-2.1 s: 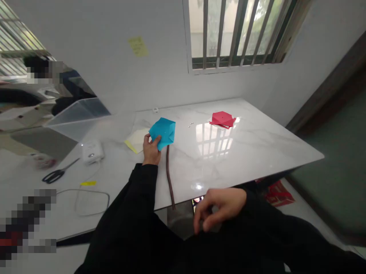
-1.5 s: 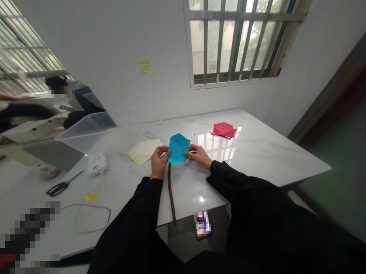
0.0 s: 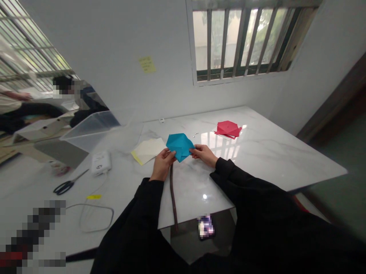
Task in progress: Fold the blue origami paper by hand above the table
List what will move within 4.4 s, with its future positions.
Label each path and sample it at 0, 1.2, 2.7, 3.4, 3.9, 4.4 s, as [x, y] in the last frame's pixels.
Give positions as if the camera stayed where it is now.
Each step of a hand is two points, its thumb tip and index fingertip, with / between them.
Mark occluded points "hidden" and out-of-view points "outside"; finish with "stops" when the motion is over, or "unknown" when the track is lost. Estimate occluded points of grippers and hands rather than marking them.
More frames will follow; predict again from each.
left hand: [177, 151]/[174, 149] [175, 150]/[172, 151] [170, 147]/[167, 148] [177, 149]/[175, 148] stops
right hand: [189, 149]/[191, 152] [187, 155]/[186, 154] [186, 158]/[191, 161] stops

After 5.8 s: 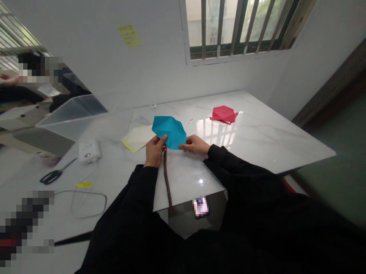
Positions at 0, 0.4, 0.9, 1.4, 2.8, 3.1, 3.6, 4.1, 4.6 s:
blue origami paper: [169, 132] [170, 132] [169, 132] [169, 131] [174, 135] [176, 136] stops
left hand: [168, 136]/[167, 135] [168, 136]/[167, 135] [168, 136]/[167, 135] [168, 136]/[167, 136] [172, 137]/[171, 136] [174, 138]/[173, 137] [176, 139]/[175, 137] stops
right hand: [178, 147]/[183, 150] [178, 147]/[183, 150] [178, 147]/[183, 149] [183, 130]/[184, 145] [187, 128]/[185, 136] [184, 135]/[184, 138] [183, 137]/[187, 140] stops

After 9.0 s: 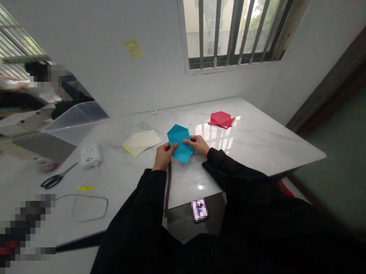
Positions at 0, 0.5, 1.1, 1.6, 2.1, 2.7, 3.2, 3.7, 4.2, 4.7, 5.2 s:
blue origami paper: [181, 143] [181, 144] [183, 140] [186, 135] [183, 136] [180, 137] [179, 140] [179, 140] [179, 139] [178, 139] [177, 141]
left hand: [179, 144]/[178, 143] [179, 144]/[179, 143] [175, 141]/[177, 140] [184, 149]/[184, 146] [184, 146]/[179, 141] [182, 145]/[171, 134] [177, 143]/[168, 135] [177, 142]/[173, 137] [178, 142]/[176, 138] stops
right hand: [182, 141]/[182, 142] [182, 144]/[182, 144] [184, 140]/[185, 141] [186, 136]/[188, 138] [182, 140]/[186, 143] [183, 139]/[184, 142] [180, 144]/[185, 147] [180, 144]/[188, 148] [181, 143]/[189, 147] [181, 139]/[187, 146] [184, 136]/[184, 143]

